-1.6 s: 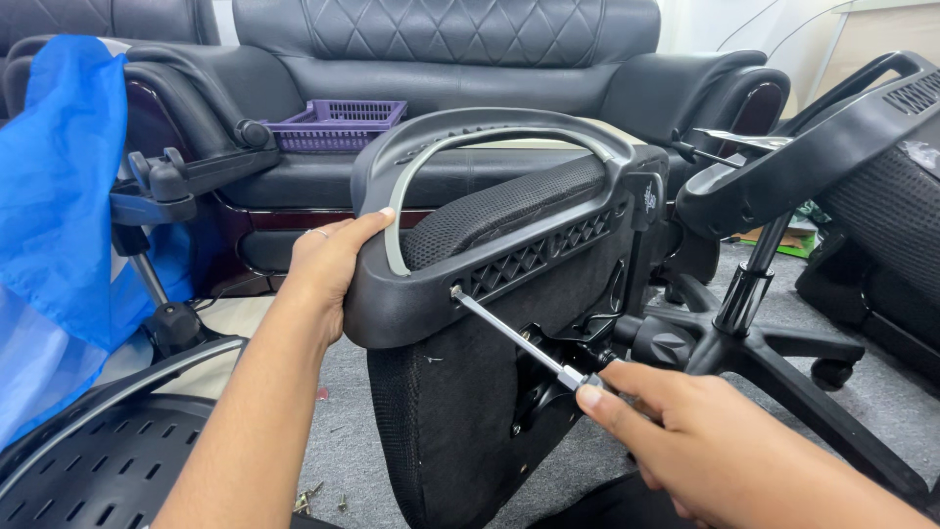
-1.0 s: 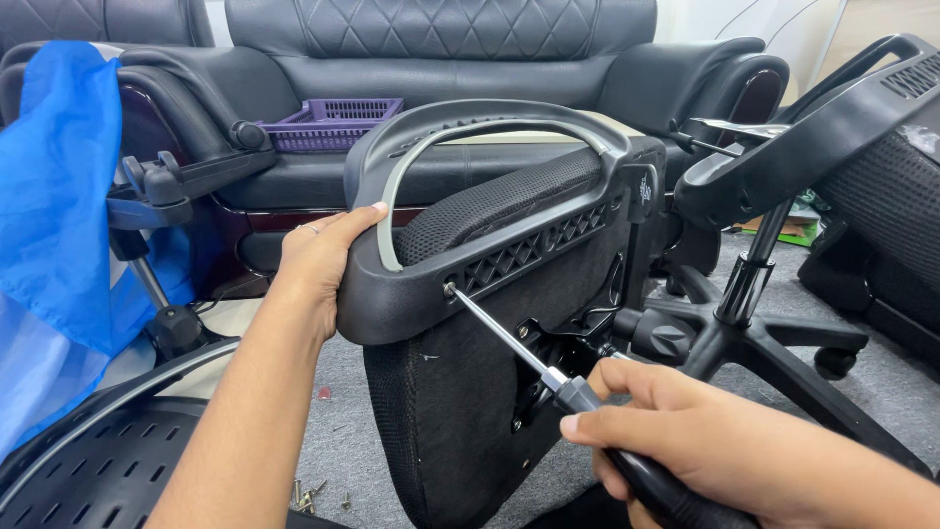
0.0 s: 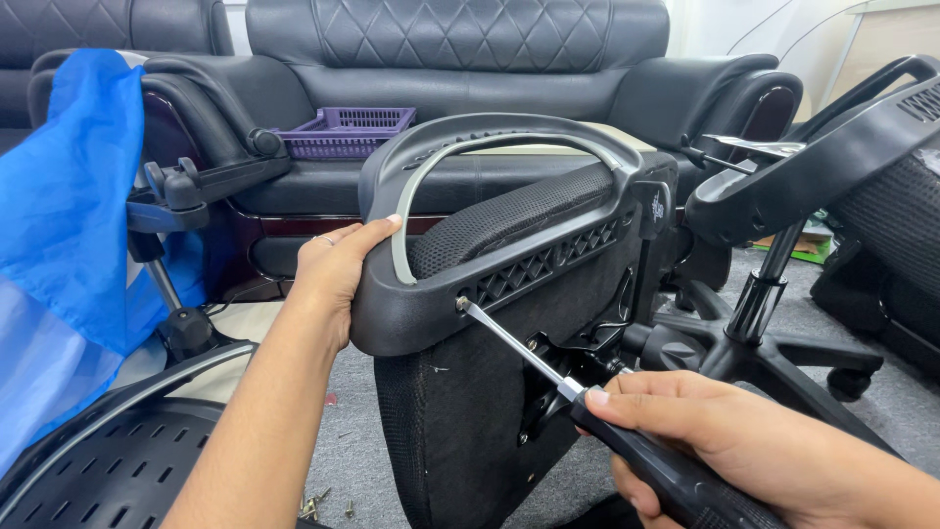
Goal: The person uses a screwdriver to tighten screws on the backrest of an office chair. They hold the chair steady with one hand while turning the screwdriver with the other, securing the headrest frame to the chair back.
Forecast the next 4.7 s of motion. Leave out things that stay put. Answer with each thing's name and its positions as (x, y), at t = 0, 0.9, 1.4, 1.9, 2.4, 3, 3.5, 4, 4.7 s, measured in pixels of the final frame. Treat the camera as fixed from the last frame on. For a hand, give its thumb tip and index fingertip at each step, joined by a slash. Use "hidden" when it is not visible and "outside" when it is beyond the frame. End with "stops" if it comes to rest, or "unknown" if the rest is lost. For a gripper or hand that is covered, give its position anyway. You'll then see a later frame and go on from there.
black-handled flathead screwdriver: (590, 408) (585, 400) (574, 408) (573, 421) (580, 418) (586, 411) (586, 408) (582, 408) (578, 414)
right hand: (594, 394)/(618, 436) (609, 394)/(592, 434) (588, 386)/(599, 438) (576, 409)/(582, 438) (579, 412)/(601, 443) (595, 379)/(569, 414) (595, 378)/(562, 422) (578, 420)/(593, 451) (592, 395)/(577, 429)

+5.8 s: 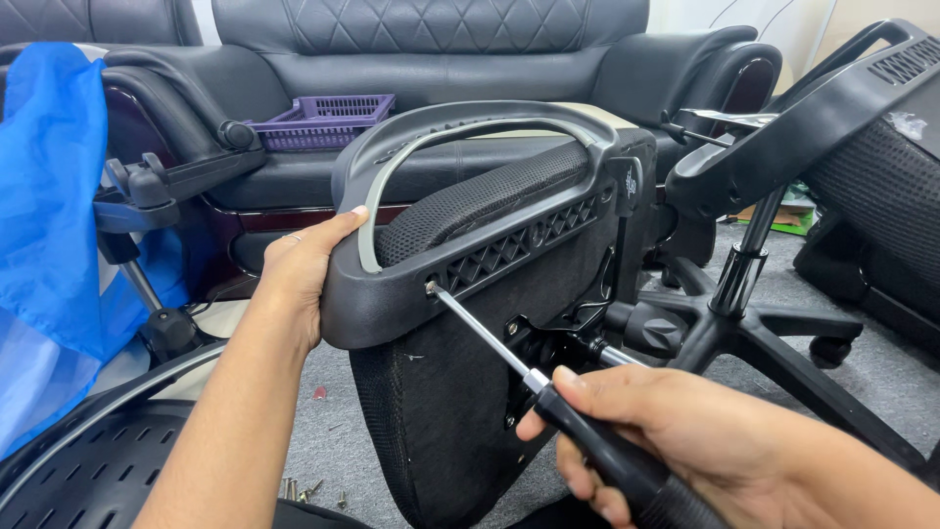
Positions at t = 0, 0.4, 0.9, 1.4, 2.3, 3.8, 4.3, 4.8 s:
black-handled flathead screwdriver: (555, 400) (565, 390) (564, 406) (565, 394) (558, 393) (584, 367) (583, 354) (582, 352)
right hand: (569, 372)/(541, 437) (570, 361)/(563, 413) (577, 386)/(596, 471) (577, 364)/(540, 422) (573, 402)/(566, 442) (562, 408)/(585, 389) (554, 347)/(606, 392) (583, 356)/(605, 390)

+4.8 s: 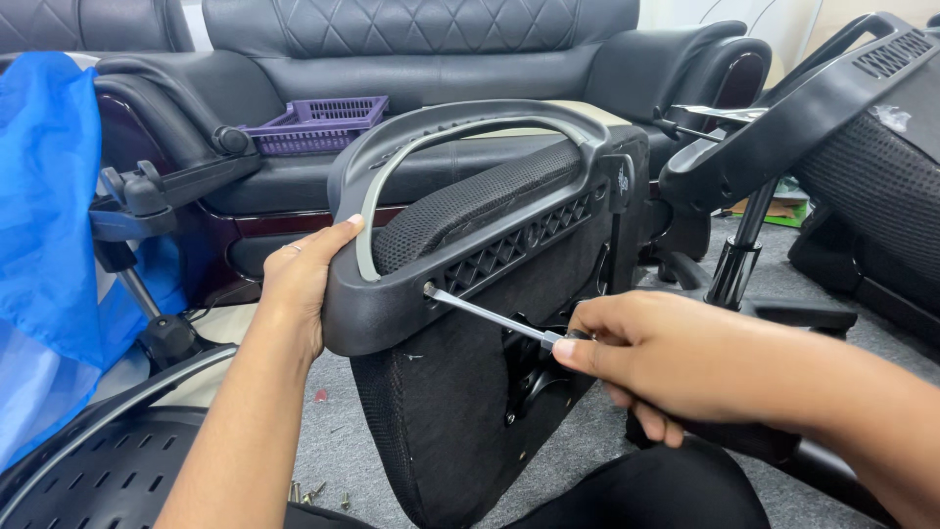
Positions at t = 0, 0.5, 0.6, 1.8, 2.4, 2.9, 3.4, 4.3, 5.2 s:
black-handled flathead screwdriver: (576, 348) (565, 380) (564, 381) (555, 388) (583, 373) (593, 346) (584, 355) (568, 361) (565, 368)
right hand: (577, 352)/(600, 385) (560, 342)/(552, 410) (557, 350)/(573, 404) (560, 350)/(545, 424) (576, 364)/(589, 399) (596, 389)/(607, 366) (595, 385)/(597, 353) (572, 384)/(578, 380) (582, 346)/(584, 404)

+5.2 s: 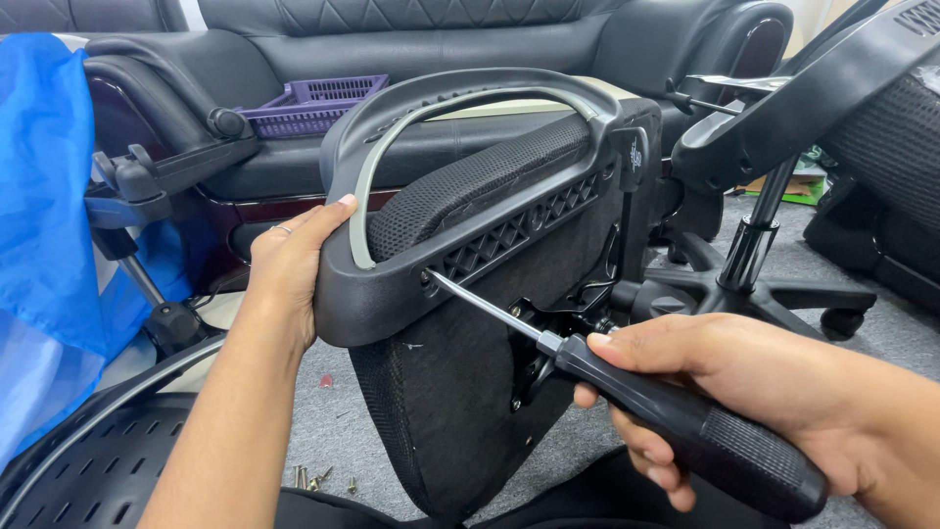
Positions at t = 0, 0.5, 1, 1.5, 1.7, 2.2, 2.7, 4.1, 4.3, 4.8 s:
black-handled flathead screwdriver: (576, 359) (574, 359) (576, 362) (570, 371) (574, 374) (565, 377) (572, 378) (577, 366) (577, 363) (563, 363)
right hand: (595, 335)/(596, 396) (587, 338)/(577, 402) (573, 370)/(588, 406) (588, 346)/(558, 407) (587, 371)/(586, 405) (582, 360)/(567, 398) (576, 398)/(591, 415) (592, 416)/(608, 390) (599, 409)/(613, 395) (589, 348)/(568, 417)

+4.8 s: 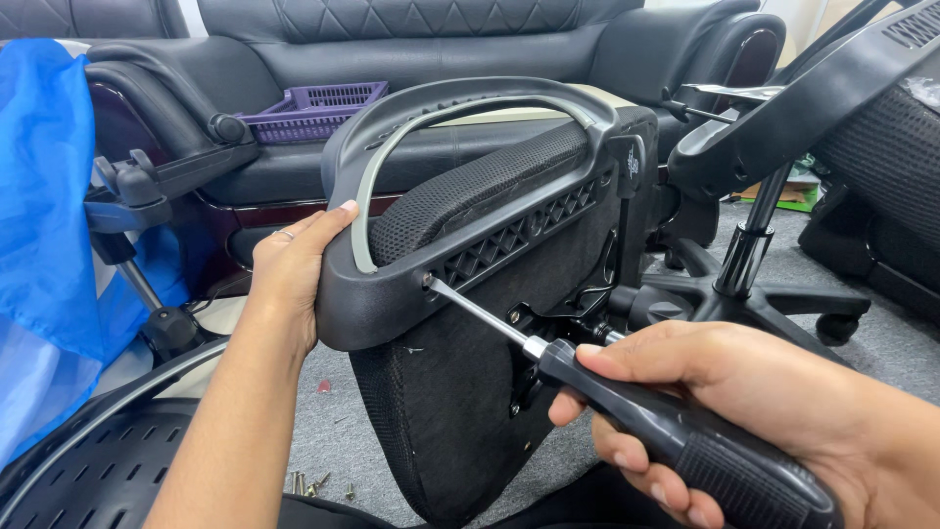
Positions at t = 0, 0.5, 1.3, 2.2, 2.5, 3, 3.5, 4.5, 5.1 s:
black-handled flathead screwdriver: (561, 364) (562, 384) (569, 375) (563, 376) (565, 373) (558, 384) (567, 375) stops
right hand: (587, 350)/(566, 418) (561, 388)/(577, 420) (562, 381)/(584, 407) (584, 344)/(545, 402) (573, 379)/(556, 410) (551, 369)/(545, 404) (582, 356)/(615, 438) (584, 389)/(570, 375) (583, 389)/(590, 398)

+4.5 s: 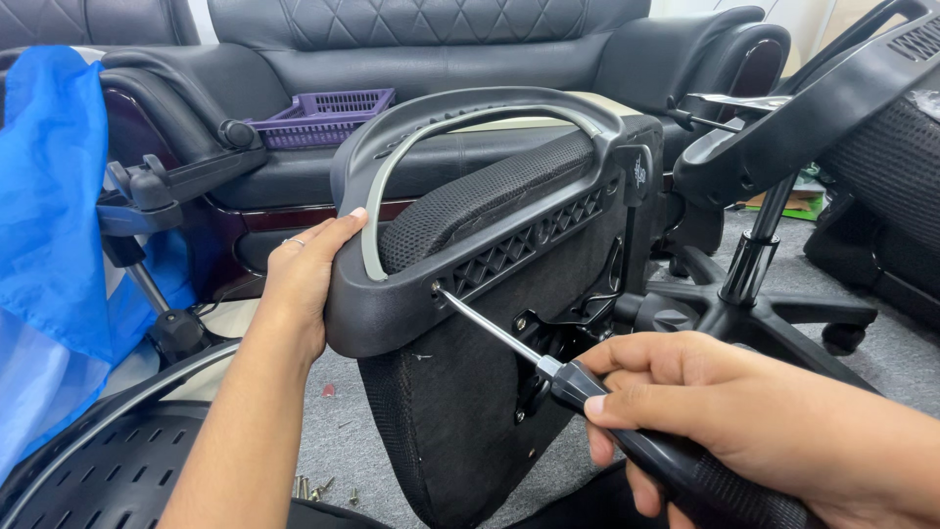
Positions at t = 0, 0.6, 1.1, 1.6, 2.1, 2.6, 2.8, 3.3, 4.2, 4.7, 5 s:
black-handled flathead screwdriver: (574, 384) (574, 381) (572, 378) (568, 377) (581, 374) (579, 376) (579, 366) (573, 365) (582, 367) stops
left hand: (360, 214)/(366, 223) (362, 215)/(375, 236) (359, 218)/(375, 237) (358, 215)/(374, 236) (362, 354)/(397, 404) (484, 295)/(516, 315) (477, 291)/(509, 310) (474, 293)/(507, 312) (484, 294)/(507, 311) stops
right hand: (588, 396)/(574, 383) (587, 397)/(594, 406) (575, 390)/(589, 405) (598, 380)/(604, 443) (591, 377)/(611, 411) (599, 382)/(615, 417) (629, 420)/(619, 392) (621, 439)/(632, 371) (651, 369)/(644, 417) (632, 410)/(655, 438) (631, 407)/(662, 436)

